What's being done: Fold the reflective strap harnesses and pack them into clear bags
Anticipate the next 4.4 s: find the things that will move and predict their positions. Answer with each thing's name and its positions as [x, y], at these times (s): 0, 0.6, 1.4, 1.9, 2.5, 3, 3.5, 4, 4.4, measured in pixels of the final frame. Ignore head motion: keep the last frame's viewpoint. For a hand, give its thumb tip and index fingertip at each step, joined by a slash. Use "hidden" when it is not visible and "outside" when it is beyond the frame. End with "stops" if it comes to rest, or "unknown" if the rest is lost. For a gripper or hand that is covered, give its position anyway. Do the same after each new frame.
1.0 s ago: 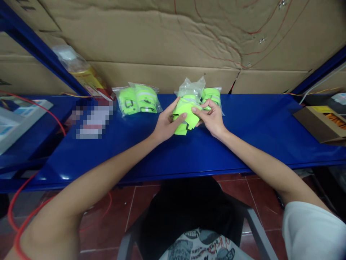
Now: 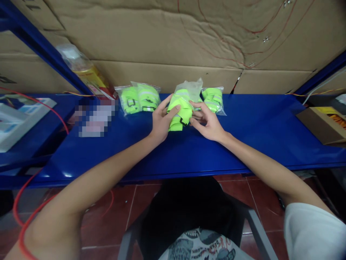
neon green reflective strap harness: [180, 110] [181, 112] [189, 111] [191, 106] [187, 104] [185, 108] [181, 104] [184, 106] [186, 105]
clear plastic zip bag: [189, 94] [190, 95] [190, 90] [190, 94] [187, 96] [186, 99] [183, 101] [186, 102] [187, 103]
left hand: [182, 106]/[176, 93] [176, 105]/[177, 98] [185, 113]/[183, 98] [191, 119]/[185, 105] [186, 117]/[181, 102] [189, 123]/[179, 110] [189, 117]/[173, 109] [192, 121]/[181, 104] [190, 116]/[178, 102]
right hand: [189, 119]/[189, 108] [186, 126]/[187, 108] [195, 117]/[189, 108] [197, 115]/[194, 105] [194, 112]/[198, 94] [194, 114]/[190, 112] [191, 123]/[187, 117] [192, 125]/[187, 115] [189, 127]/[183, 111]

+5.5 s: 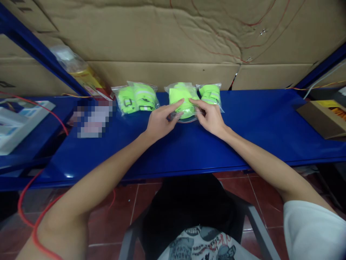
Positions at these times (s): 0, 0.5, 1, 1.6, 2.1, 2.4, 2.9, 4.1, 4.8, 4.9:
neon green reflective strap harness: [182, 102] [176, 106] [182, 107] [185, 105] [183, 103] stops
clear plastic zip bag: [182, 102] [176, 106] [182, 108] [185, 106] [183, 104] stops
left hand: [184, 115]/[183, 101] [178, 115]/[180, 109] [177, 115]/[179, 108] [180, 114]/[181, 106] [183, 118]/[179, 107] [180, 115]/[178, 107] [177, 114]/[176, 107] [174, 116]/[182, 114] [172, 120]/[179, 114] [171, 119]/[176, 116]
right hand: [196, 111]/[188, 101] [191, 114]/[182, 106] [197, 117]/[188, 109] [197, 117]/[190, 104] [196, 116]/[187, 101] [196, 116]/[186, 104] [193, 118]/[183, 104] [195, 113]/[189, 112] [190, 123]/[186, 113] [188, 124]/[185, 113]

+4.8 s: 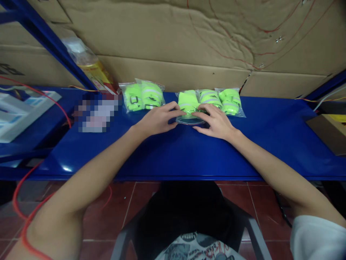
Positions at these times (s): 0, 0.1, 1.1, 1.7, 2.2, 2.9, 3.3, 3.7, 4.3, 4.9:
left hand: [177, 121]/[185, 116] [176, 120]/[182, 118] [179, 118]/[179, 121] [187, 122]/[188, 123] stops
right hand: [195, 127]/[192, 116] [194, 127]/[191, 116] [192, 125]/[189, 116] [193, 123]/[189, 123] [193, 121]/[190, 121] [194, 121]/[191, 121] [193, 121]/[192, 123] [194, 123]/[192, 123] [194, 123]/[195, 123] [197, 121]/[195, 121]

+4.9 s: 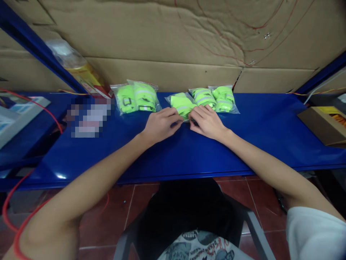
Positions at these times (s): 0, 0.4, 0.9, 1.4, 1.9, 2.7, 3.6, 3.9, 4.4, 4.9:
left hand: [182, 120]/[182, 121] [182, 120]/[181, 122] [182, 120]/[181, 121] [182, 120]/[181, 121] [183, 122]/[184, 121] [182, 121]/[181, 119] [171, 119]/[173, 120] [177, 120]/[178, 121] [175, 118]/[177, 120] [181, 119]/[182, 121]

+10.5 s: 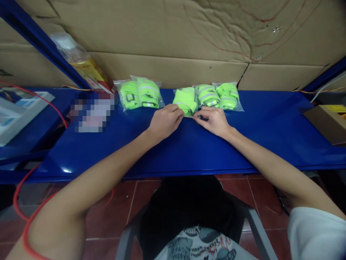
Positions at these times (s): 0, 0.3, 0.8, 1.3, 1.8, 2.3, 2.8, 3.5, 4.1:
neon green reflective strap harness: [185, 101] [185, 101] [185, 101] [185, 100] [185, 99] [184, 99] [184, 99] [173, 94] [173, 94]
clear plastic zip bag: [185, 102] [185, 102] [185, 102] [185, 101] [185, 100] [184, 100] [184, 99] [174, 96] [174, 96]
left hand: [181, 115]/[181, 118] [181, 115]/[181, 118] [181, 115]/[181, 118] [176, 115]/[182, 116] [187, 117]/[187, 117] [189, 118]/[189, 119] [190, 117]/[188, 117] [165, 98]/[161, 101] [190, 119]/[188, 99]
right hand: [195, 117]/[193, 118] [195, 117]/[193, 120] [195, 117]/[193, 119] [195, 116]/[193, 118] [193, 118]/[193, 119] [196, 119]/[192, 119] [196, 121]/[191, 114] [196, 118]/[192, 109] [193, 116]/[194, 97]

